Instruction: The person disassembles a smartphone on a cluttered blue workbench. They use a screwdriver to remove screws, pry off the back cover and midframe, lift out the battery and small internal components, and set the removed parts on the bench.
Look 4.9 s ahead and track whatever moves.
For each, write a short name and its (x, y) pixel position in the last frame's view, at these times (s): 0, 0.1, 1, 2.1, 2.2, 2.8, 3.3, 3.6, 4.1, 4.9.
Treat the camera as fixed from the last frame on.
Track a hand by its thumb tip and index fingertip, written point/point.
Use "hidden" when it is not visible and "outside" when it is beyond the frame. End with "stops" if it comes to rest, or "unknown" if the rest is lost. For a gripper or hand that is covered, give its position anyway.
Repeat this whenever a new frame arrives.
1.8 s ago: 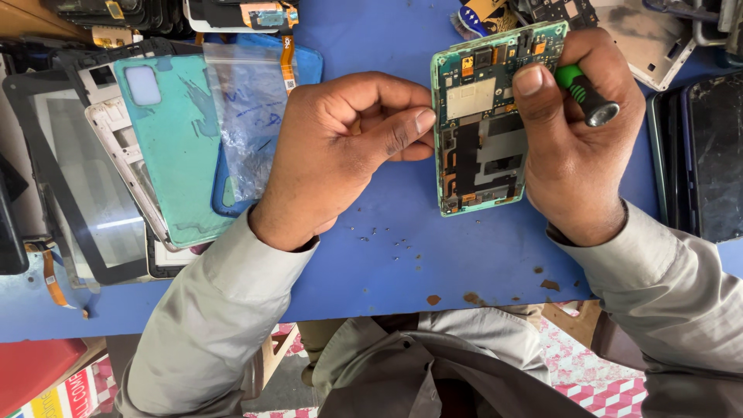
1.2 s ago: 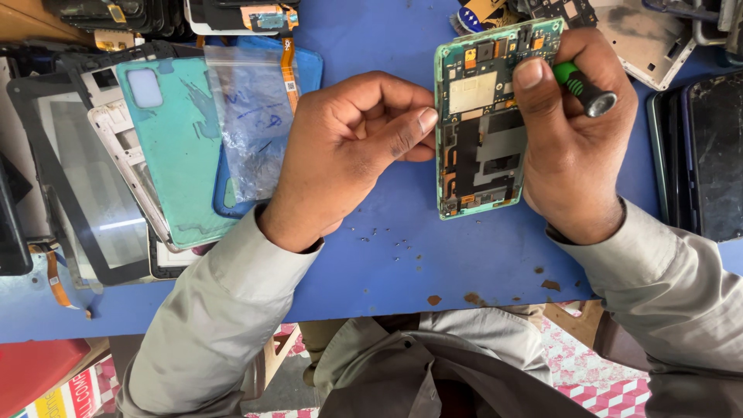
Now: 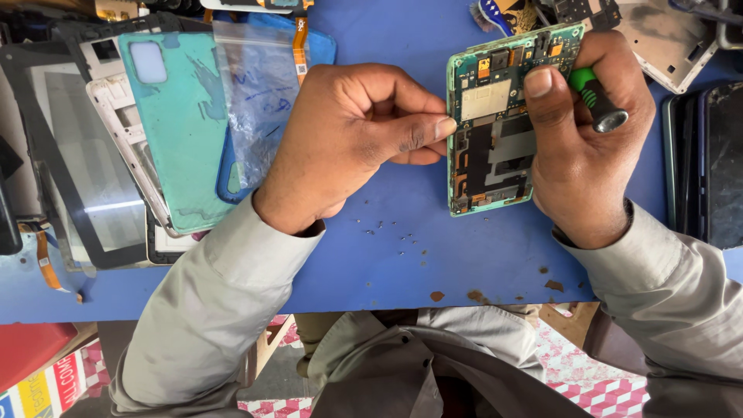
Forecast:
opened mint-green Sony smartphone: (503, 121) (501, 122) (507, 124) (503, 122) (503, 122) (503, 125) (497, 129) (504, 121) (482, 132) (466, 146)
green and black screwdriver: (592, 93) (590, 93) (600, 86) (592, 87) (592, 87) (590, 94) (582, 96) (594, 90) (590, 110) (576, 106)
left hand: (443, 125)/(442, 119) (442, 126)/(440, 119) (445, 126)/(452, 116) (447, 122)/(450, 115) (447, 122)/(449, 115) (442, 127)/(441, 120) (440, 130)/(440, 126) (446, 117)/(450, 108) (463, 111)/(453, 98) (452, 115)/(438, 114)
right hand: (537, 70)/(554, 95) (535, 69)/(552, 96) (552, 70)/(556, 94) (548, 71)/(549, 90) (547, 70)/(550, 91) (541, 74)/(550, 96) (535, 78)/(545, 96) (547, 71)/(552, 94) (553, 73)/(535, 107) (530, 89)/(527, 119)

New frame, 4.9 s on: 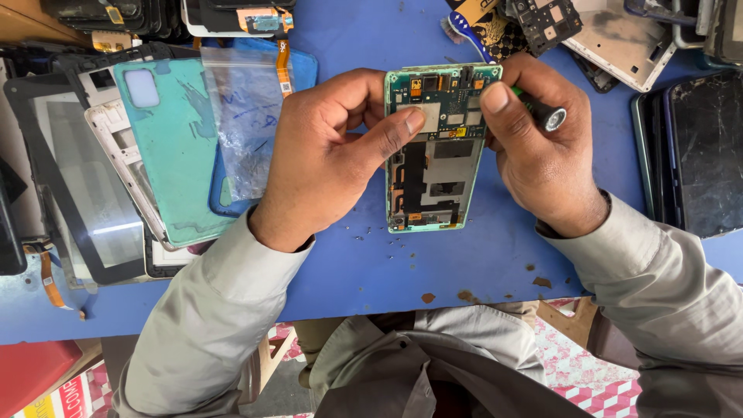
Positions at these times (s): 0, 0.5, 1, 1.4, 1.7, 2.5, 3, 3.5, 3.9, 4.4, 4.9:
opened mint-green Sony smartphone: (437, 149) (432, 139) (434, 144) (431, 145) (442, 123) (435, 138) (429, 141) (437, 137) (486, 157) (439, 124) (434, 126)
green and black screwdriver: (534, 107) (523, 106) (521, 113) (521, 107) (543, 88) (527, 114) (520, 114) (530, 113) (566, 121) (668, 115) (645, 108)
left hand: (420, 120)/(408, 121) (419, 122)/(413, 110) (421, 122)/(403, 124) (423, 122)/(409, 117) (395, 95)/(402, 89) (415, 114)/(407, 103) (407, 112)/(402, 119) (424, 128)/(409, 104) (440, 174)/(425, 156) (411, 203)/(407, 249) (403, 197)/(399, 244)
right hand: (491, 94)/(493, 122) (457, 118)/(479, 109) (459, 113)/(477, 117) (457, 108)/(475, 115) (494, 80)/(500, 90) (473, 107)/(494, 114) (464, 106)/(487, 112) (475, 109)/(498, 115) (494, 147)/(513, 121) (478, 158)/(524, 139) (464, 158)/(517, 136)

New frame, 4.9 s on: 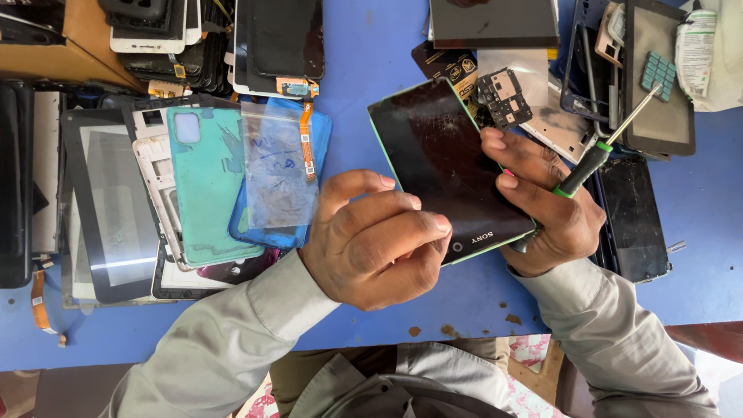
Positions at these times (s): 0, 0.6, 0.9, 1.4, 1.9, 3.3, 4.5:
opened mint-green Sony smartphone: (449, 170) (447, 156) (442, 151) (440, 151) (437, 187) (425, 164) (407, 194)
green and black screwdriver: (589, 165) (601, 177) (604, 183) (605, 183) (586, 173) (529, 148) (605, 171)
left hand: (422, 222)/(420, 258) (432, 247)/(443, 267) (433, 251)/(456, 262) (435, 244)/(459, 257) (444, 242)/(455, 248) (435, 227)/(442, 133) (436, 229)/(461, 192)
right hand: (469, 195)/(509, 179) (476, 210)/(513, 187) (475, 221)/(513, 191) (478, 214)/(516, 191) (474, 210)/(507, 185) (483, 153)/(496, 151) (584, 147)/(573, 147)

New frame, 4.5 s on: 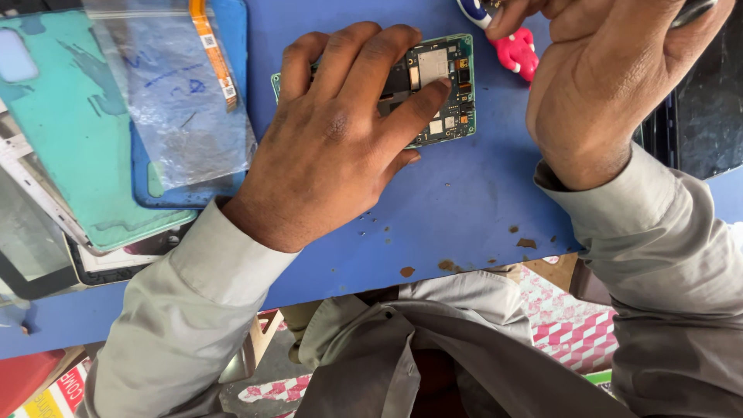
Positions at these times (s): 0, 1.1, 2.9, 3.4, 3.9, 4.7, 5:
opened mint-green Sony smartphone: (377, 99) (382, 105) (419, 86) stops
green and black screwdriver: (691, 14) (675, 14) (461, 64) (396, 130) (519, 0) (586, 19) (586, 27)
teal phone back cover: (81, 130) (81, 130) (81, 130) (81, 130) (112, 147) (173, 180) (113, 237)
blue phone back cover: (189, 99) (189, 99) (189, 99) (189, 99) (189, 99) (267, 64) (195, 120)
clear zip bag with blue writing: (176, 87) (176, 87) (176, 87) (176, 87) (176, 87) (266, 46) (209, 92)
right hand: outside outside (496, 61)/(468, 49) (391, 145)/(389, 97) (512, 29)/outside (574, 36)/outside (576, 49)/outside

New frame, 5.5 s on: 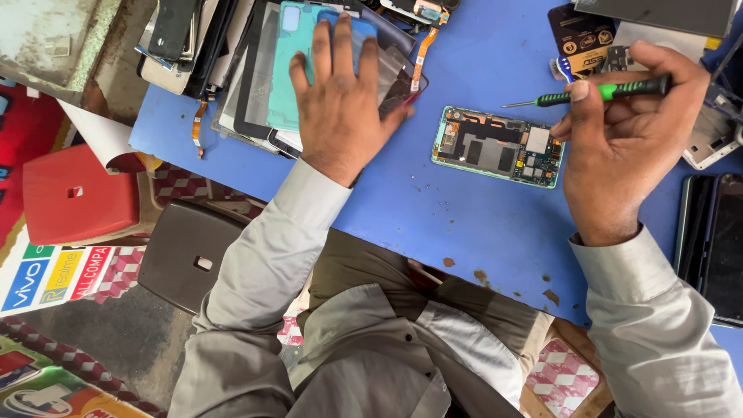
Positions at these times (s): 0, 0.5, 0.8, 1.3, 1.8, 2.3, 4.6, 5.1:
green and black screwdriver: (594, 93) (590, 88) (582, 87) (580, 86) (576, 84) (574, 86) hidden (569, 116)
teal phone back cover: (296, 67) (274, 61) (248, 53) (214, 49) (201, 71) (201, 71) hidden hidden
blue phone back cover: (342, 64) (332, 58) (312, 43) (246, 31) (240, 49) stops
clear zip bag with blue writing: (362, 60) (348, 52) (323, 42) (283, 16) (249, 39) stops
left hand: (405, 103)/(367, 36) (363, 95)/(348, 40) (340, 77)/(329, 24) (301, 37)/outside (343, 163)/(338, 123) (336, 182)/(348, 122) (402, 327)/(378, 308) (463, 117)/(398, 123)
right hand: (585, 101)/(638, 66) (579, 102)/(630, 65) (574, 99)/(619, 60) (572, 101)/(613, 62) (573, 95)/(606, 53) (566, 101)/(604, 62) unknown

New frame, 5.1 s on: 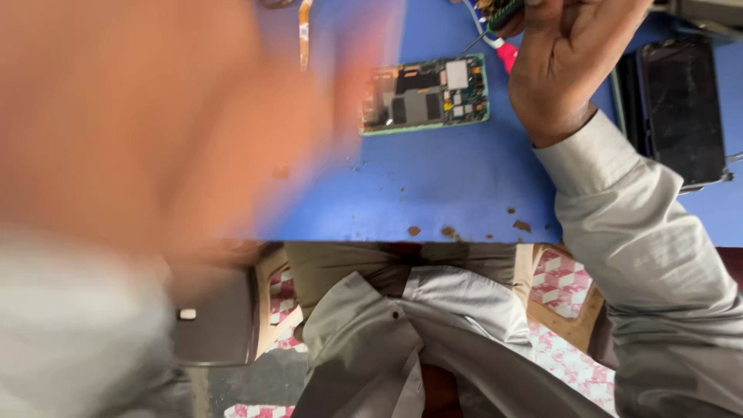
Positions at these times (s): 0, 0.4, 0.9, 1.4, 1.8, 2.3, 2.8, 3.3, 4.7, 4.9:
green and black screwdriver: (502, 16) outside outside outside outside outside outside outside (478, 54) (477, 53)
black motherboard cover plate: outside outside outside outside outside outside outside outside (391, 76) (390, 75)

